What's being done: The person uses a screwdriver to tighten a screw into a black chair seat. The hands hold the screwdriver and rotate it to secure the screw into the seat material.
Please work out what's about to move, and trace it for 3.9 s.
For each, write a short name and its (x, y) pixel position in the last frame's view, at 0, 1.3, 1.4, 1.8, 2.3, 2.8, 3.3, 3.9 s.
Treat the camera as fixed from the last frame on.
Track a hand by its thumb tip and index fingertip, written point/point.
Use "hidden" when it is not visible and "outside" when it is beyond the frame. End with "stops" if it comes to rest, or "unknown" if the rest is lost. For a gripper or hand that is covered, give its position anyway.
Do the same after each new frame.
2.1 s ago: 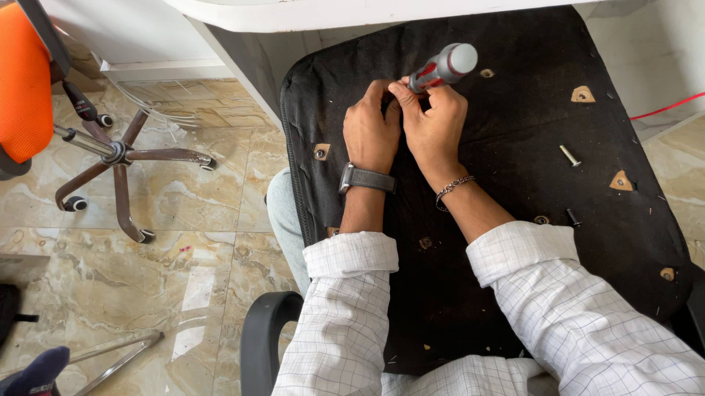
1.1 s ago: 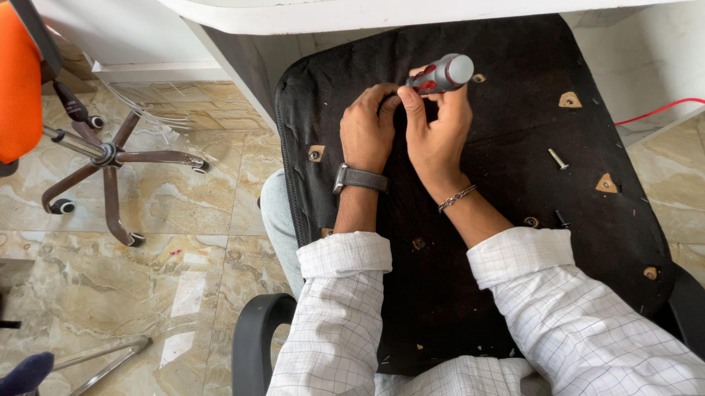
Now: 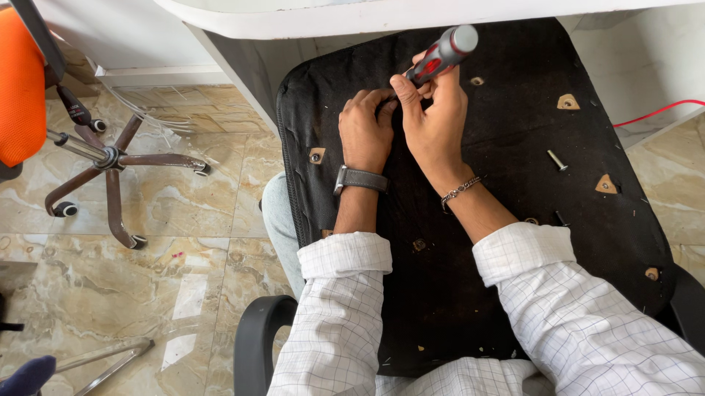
red and grey screwdriver: (432, 63) (391, 59) (394, 52) (408, 54) (399, 45) (399, 44) (398, 48) (401, 51)
left hand: (394, 100)/(391, 92) (382, 92)/(387, 94) (384, 90)/(387, 91) stops
right hand: (393, 79)/(412, 65) (372, 80)/(382, 74) (381, 78)/(386, 67) (377, 78)/(393, 53) (382, 74)/(384, 53) (374, 73)/(390, 63) (374, 74)/(389, 67) (377, 77)/(385, 51)

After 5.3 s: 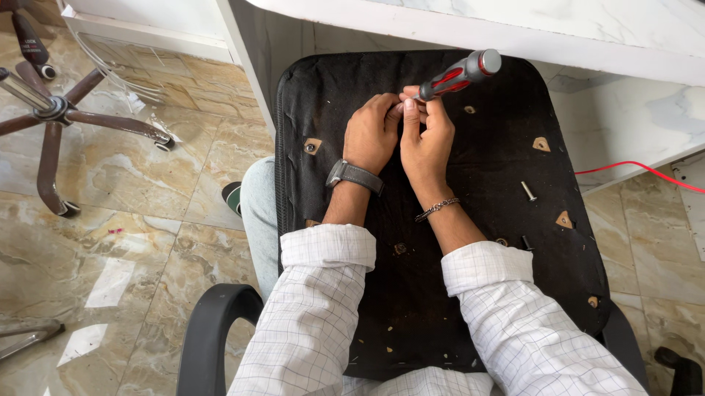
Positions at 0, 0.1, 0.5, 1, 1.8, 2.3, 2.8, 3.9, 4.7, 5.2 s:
red and grey screwdriver: (449, 80) (448, 79) (451, 82) (447, 84) (422, 61) (424, 59) (433, 65) (413, 66) (436, 79) (419, 74)
right hand: (405, 100)/(405, 90) (404, 101)/(404, 91) (408, 101)/(407, 93) (410, 102)/(406, 94) (400, 85)/(399, 87) (403, 84)/(404, 89) (402, 86)/(403, 90) (399, 87)/(406, 99) stops

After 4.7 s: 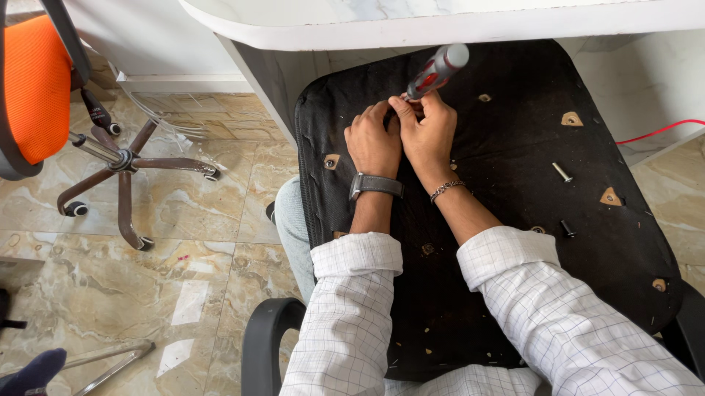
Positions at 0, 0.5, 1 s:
red and grey screwdriver: (428, 78) (410, 77) (403, 79)

